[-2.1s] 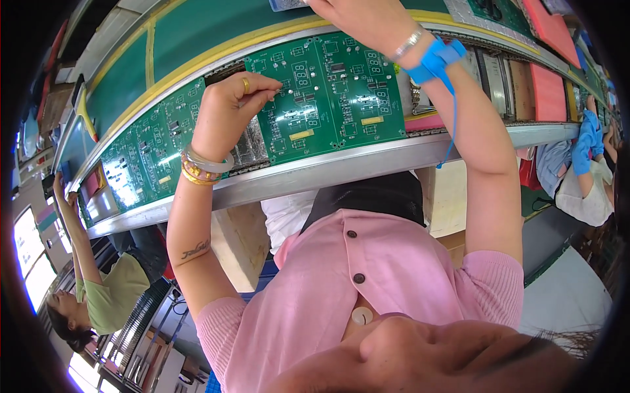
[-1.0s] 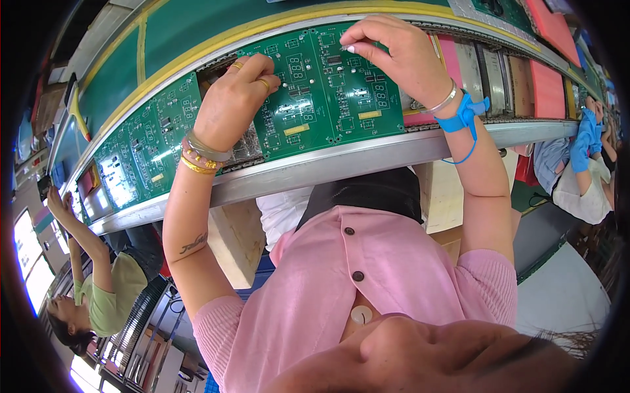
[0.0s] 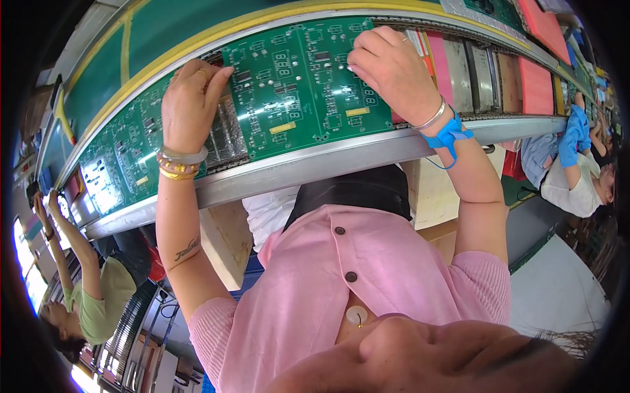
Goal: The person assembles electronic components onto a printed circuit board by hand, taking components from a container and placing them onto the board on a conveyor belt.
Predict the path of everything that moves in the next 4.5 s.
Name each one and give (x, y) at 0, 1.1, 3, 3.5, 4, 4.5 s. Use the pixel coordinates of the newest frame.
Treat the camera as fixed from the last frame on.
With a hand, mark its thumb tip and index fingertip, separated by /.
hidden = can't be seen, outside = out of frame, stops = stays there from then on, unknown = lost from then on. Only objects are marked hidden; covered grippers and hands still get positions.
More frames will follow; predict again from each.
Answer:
green printed circuit board panel: (308, 86) (458, 65) (499, 79) stops
green printed circuit board panel: (155, 139) (193, 115) (317, 82) stops
green printed circuit board panel: (103, 175) (118, 165) (214, 109) stops
left hand: (232, 71)/(221, 76) (123, 156)/(111, 159) outside outside (283, 37)/(287, 28) (285, 68)/(288, 61)
right hand: (357, 69)/(360, 65) (409, 111)/(400, 97) (365, 59)/(363, 52) (360, 70)/(357, 63) (358, 70)/(353, 64) outside

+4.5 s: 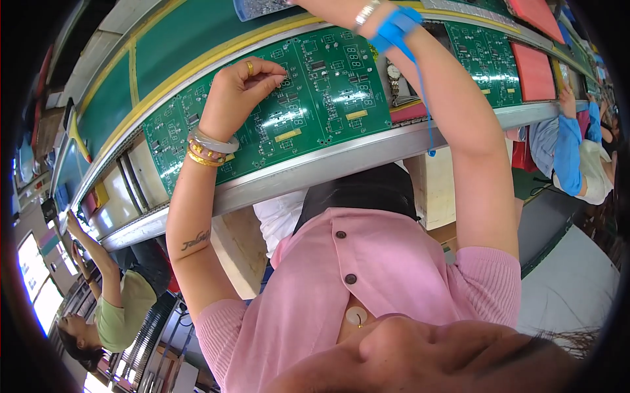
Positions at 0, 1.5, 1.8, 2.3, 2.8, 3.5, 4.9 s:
left hand: (275, 84)/(278, 78) (269, 7)/(268, 4) (277, 5)/(275, 3) (272, 3)/(272, 3) outside (245, 102)/(245, 93) (252, 108)/(252, 99)
right hand: (289, 1)/(292, 0) (351, 68)/(349, 62) (349, 70)/(349, 65) (345, 74)/(346, 69) outside (305, 85)/(304, 79) outside/(276, 0)

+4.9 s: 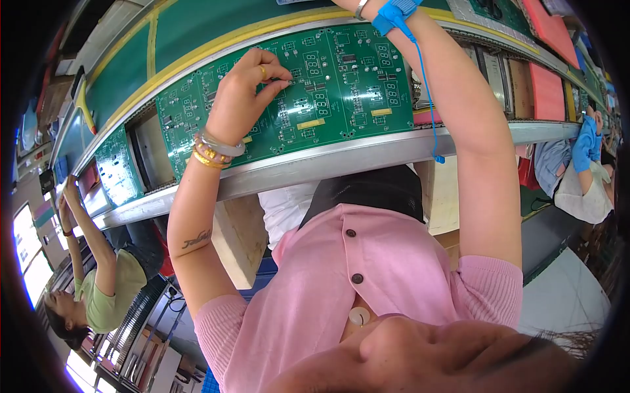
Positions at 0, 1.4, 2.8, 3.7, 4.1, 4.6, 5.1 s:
green printed circuit board panel: (335, 84) (352, 79) (434, 80) stops
green printed circuit board panel: (204, 113) (216, 104) (303, 86) stops
left hand: (287, 82)/(290, 72) (186, 133)/(167, 116) outside outside (328, 4)/(334, 2) (314, 51)/(319, 43) (325, 66)/(323, 58)
right hand: outside (325, 71)/(325, 65) outside (370, 56)/(370, 51) (368, 59)/(371, 55) (362, 57)/(368, 53) outside

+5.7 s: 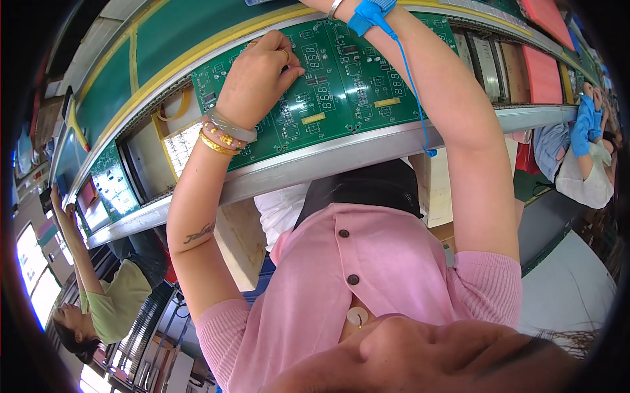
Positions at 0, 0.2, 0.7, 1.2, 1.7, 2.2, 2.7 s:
left hand: (300, 73)/(293, 67) (298, 73)/(294, 65) (299, 74)/(293, 68) (302, 76)/(297, 70) outside outside (283, 18)/(284, 7)
right hand: outside outside outside (332, 43)/(332, 38) (343, 66)/(343, 61) (341, 73)/(334, 65) (340, 73)/(328, 68)

